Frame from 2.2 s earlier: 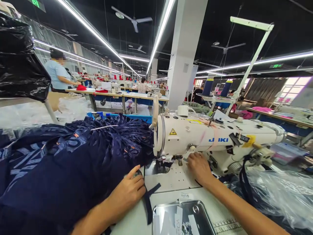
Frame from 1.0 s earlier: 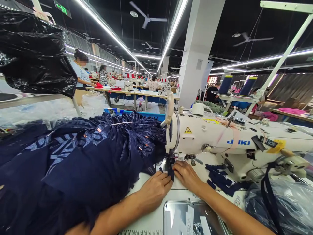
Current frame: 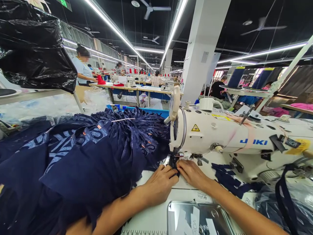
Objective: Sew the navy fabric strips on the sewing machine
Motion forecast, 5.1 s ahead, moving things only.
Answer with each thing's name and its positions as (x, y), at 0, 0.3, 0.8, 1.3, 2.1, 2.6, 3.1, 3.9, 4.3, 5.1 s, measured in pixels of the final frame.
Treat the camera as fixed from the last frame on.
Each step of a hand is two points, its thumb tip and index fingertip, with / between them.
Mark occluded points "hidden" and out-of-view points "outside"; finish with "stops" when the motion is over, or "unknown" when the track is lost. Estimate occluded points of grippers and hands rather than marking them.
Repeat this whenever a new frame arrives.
left hand: (169, 184)/(175, 185) (170, 183)/(177, 183) (169, 184)/(177, 181) (173, 180)/(177, 177) (174, 175)/(177, 173) (164, 170)/(172, 170) (165, 175)/(174, 171) (165, 173)/(174, 170) (163, 167)/(173, 166) (167, 163)/(170, 157)
right hand: (179, 167)/(177, 171) (183, 172)/(175, 172) (183, 172)/(174, 169) (185, 168)/(176, 166) (185, 166)/(177, 162) (180, 172)/(174, 169) (182, 172)/(175, 170) (180, 172)/(175, 169) (181, 165)/(175, 163) (182, 162)/(178, 164)

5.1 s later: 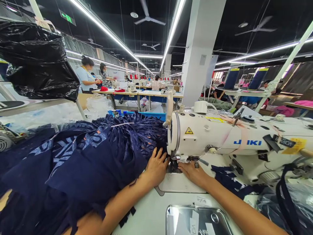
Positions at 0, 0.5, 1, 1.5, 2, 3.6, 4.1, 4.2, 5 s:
navy fabric strap: hidden hidden hidden hidden hidden (138, 215) (138, 215) (138, 215) outside
left hand: (166, 167)/(169, 160) (167, 165)/(168, 161) (168, 163)/(170, 158) (139, 166)/(144, 161) (56, 183)/(85, 160) (133, 229)/(136, 223) outside unknown
right hand: (181, 165)/(177, 168) (179, 165)/(178, 166) (178, 164)/(177, 166) (179, 167)/(176, 165) (180, 168)/(177, 165) (159, 138)/(162, 135) (157, 150)/(161, 143) (157, 155)/(159, 148) (178, 203)/(177, 209)

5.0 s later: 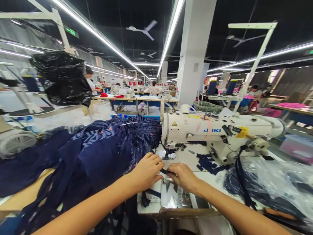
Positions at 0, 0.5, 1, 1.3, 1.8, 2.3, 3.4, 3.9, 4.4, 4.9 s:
navy fabric strap: (150, 193) (169, 152) (167, 155) (166, 157) (166, 157) (166, 157) (167, 153) stops
left hand: (161, 178)/(161, 171) (170, 160)/(170, 165) unknown
right hand: (169, 174)/(168, 178) (198, 164)/(196, 166) (178, 161)/(178, 161) (175, 159)/(175, 162) (169, 158)/(170, 161) (171, 158)/(170, 162) (174, 158)/(169, 158) (175, 157)/(169, 155) (174, 156)/(169, 155) (171, 159)/(167, 158)

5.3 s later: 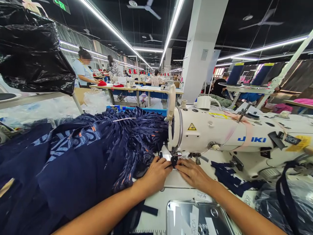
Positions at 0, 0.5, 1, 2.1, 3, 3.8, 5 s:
navy fabric strap: (150, 210) (150, 210) (150, 210) (150, 210) (150, 210) (168, 201) (173, 173)
left hand: (165, 173)/(174, 170) (165, 173)/(173, 169) (161, 168)/(173, 167) (164, 163)/(169, 156) (166, 164)/(170, 160) (157, 196)/(156, 206) (172, 192)/(177, 185)
right hand: (181, 170)/(174, 169) (180, 171)/(174, 168) (180, 171)/(174, 166) (179, 162)/(176, 163) (179, 161)/(176, 162) (208, 169)/(206, 171) (181, 168)/(179, 174)

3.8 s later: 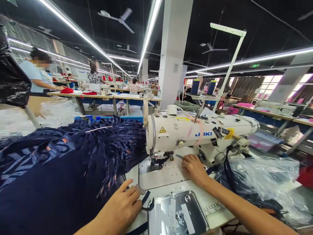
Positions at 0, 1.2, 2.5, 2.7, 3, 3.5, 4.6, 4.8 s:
navy fabric strap: (146, 199) (150, 175) (151, 168) (152, 168) (152, 167) (152, 165) stops
left hand: (138, 201)/(137, 212) (152, 195)/(157, 187) (151, 186)/(157, 179) (152, 185)/(156, 178) (153, 182)/(156, 176) (153, 178)/(155, 174) (146, 180)/(153, 174) (146, 180)/(152, 174)
right hand: (182, 166)/(181, 168) (160, 171)/(158, 177) (163, 170)/(155, 170) (164, 170)/(155, 170) (164, 169)/(155, 168) (164, 168)/(155, 166) (160, 173)/(153, 174) (159, 173)/(154, 174)

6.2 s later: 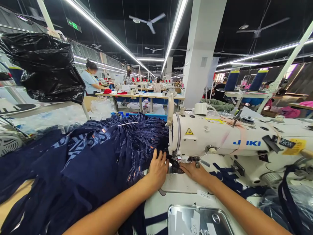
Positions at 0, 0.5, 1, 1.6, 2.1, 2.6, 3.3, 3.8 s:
navy fabric strap: (156, 219) (156, 219) (156, 219) (156, 219) (156, 219) (176, 207) (177, 175) (176, 177)
small navy fabric tab: hidden hidden hidden hidden (199, 177) (192, 177) (192, 177) (183, 172)
left hand: (165, 168)/(168, 161) (166, 165)/(170, 160) (167, 164)/(171, 159) (152, 174)/(155, 176) (150, 186)/(147, 193) (168, 204)/(167, 207) (173, 193)/(179, 188) (172, 200)/(178, 191)
right hand: (182, 166)/(178, 166) (181, 167)/(178, 166) (180, 165)/(179, 168) (199, 180)/(194, 176) (206, 182)/(200, 183) (195, 174)/(190, 177) (193, 177)/(193, 181) (188, 173)/(185, 177)

